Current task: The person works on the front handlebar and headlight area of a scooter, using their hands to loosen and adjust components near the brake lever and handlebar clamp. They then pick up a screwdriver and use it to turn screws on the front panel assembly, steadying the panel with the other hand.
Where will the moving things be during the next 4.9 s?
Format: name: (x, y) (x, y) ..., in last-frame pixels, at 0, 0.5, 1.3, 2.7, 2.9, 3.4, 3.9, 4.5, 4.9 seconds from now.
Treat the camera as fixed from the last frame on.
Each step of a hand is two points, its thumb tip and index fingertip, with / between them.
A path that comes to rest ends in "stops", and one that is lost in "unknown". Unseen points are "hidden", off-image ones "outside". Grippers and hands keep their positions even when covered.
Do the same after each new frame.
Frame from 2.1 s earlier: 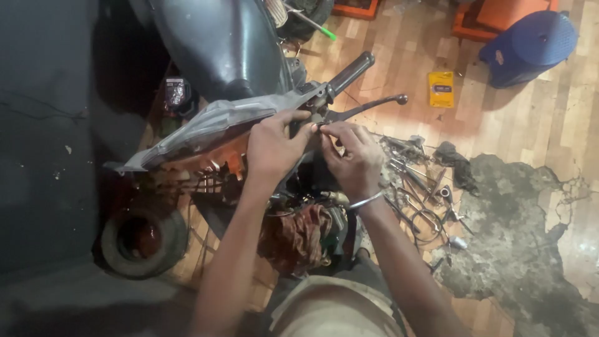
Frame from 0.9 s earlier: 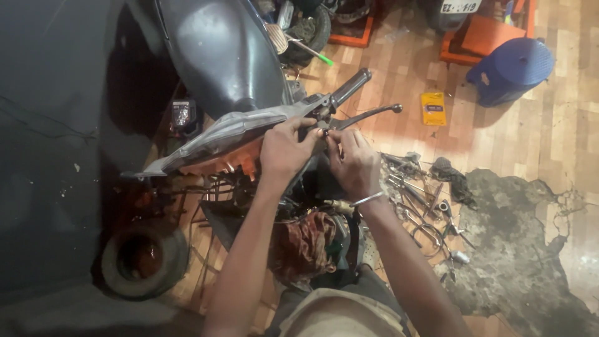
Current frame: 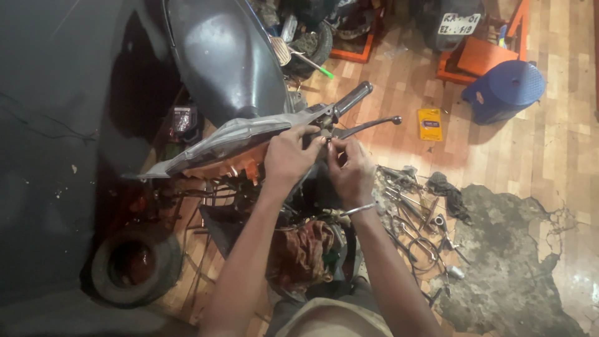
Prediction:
small metal bolt: (327, 140) (326, 140) (326, 140) (303, 218) (307, 221) (321, 207) hidden hidden hidden
left hand: (323, 138)/(313, 128) (322, 138)/(314, 128) (321, 137)/(314, 127) (283, 204)/(307, 196) (281, 204)/(315, 193) (315, 206)/(320, 208) (309, 163)/(306, 166) (310, 158)/(302, 157) (312, 159)/(303, 158)
right hand: (329, 145)/(335, 145) (329, 142)/(336, 142) (329, 142)/(335, 143) (327, 229)/(330, 216) (320, 236)/(321, 224) (325, 210)/(328, 202) (329, 160)/(333, 156) stops

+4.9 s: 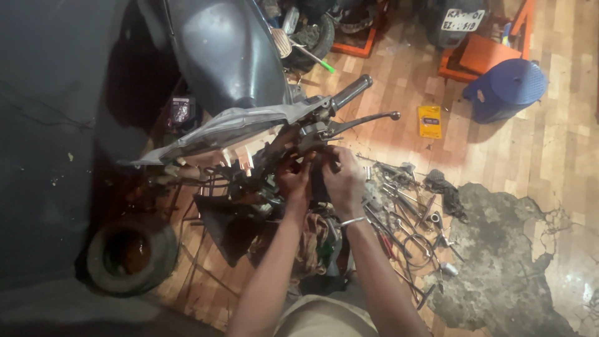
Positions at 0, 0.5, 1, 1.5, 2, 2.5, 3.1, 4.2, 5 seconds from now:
left hand: (312, 155)/(303, 154) (312, 155)/(303, 149) (315, 154)/(308, 153) (316, 156)/(309, 153) (314, 156)/(307, 151) (315, 156)/(308, 153) (314, 155)/(308, 151) (295, 205)/(295, 199) (300, 185)/(301, 178)
right hand: (326, 157)/(331, 150) (326, 156)/(330, 150) (325, 153)/(331, 151) (325, 155)/(331, 152) (323, 156)/(331, 154) (330, 150)/(336, 152) (326, 151)/(334, 152) (320, 173)/(326, 166) (314, 180)/(316, 179)

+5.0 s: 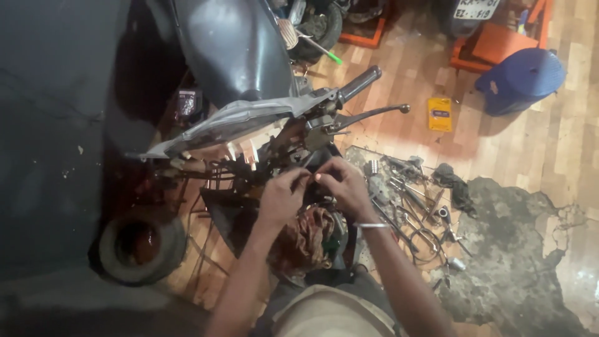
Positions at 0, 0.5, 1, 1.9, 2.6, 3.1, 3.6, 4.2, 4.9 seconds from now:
left hand: (307, 178)/(307, 171) (302, 167)/(298, 165) (302, 169)/(302, 164) (298, 163)/(300, 160) (303, 165)/(300, 158) (298, 161)/(296, 155) (302, 159)/(302, 158) (303, 176)/(302, 159) (303, 165)/(299, 163)
right hand: (322, 174)/(323, 173) (323, 170)/(323, 161) (314, 166)/(315, 159) (325, 164)/(321, 159) (319, 171)/(313, 168) (313, 154)/(332, 141) (309, 155)/(326, 156) (314, 163)/(316, 165) (316, 172)/(314, 164)

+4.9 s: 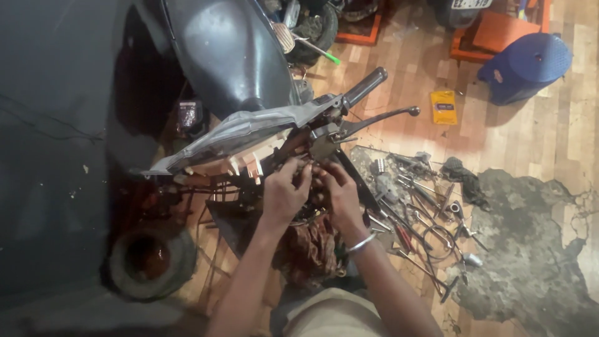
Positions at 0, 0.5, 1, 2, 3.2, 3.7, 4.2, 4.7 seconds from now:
right hand: (323, 173)/(320, 165) (324, 171)/(324, 167) (318, 171)/(314, 164) (320, 173)/(312, 162) (313, 175)/(311, 167) (313, 173)/(313, 165) (316, 179)/(312, 174) (312, 190)/(313, 186)

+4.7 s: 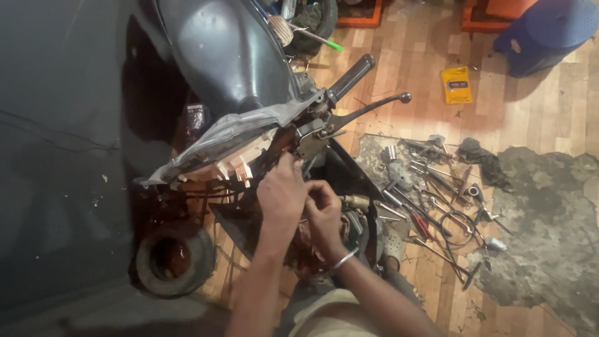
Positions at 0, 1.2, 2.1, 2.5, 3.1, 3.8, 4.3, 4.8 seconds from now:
right hand: (304, 193)/(305, 188) (303, 192)/(309, 192) (311, 173)/(305, 166) (314, 173)/(307, 165) (312, 173)/(307, 165) (321, 174)/(318, 166) (313, 164)/(328, 152) (310, 163)/(312, 154)

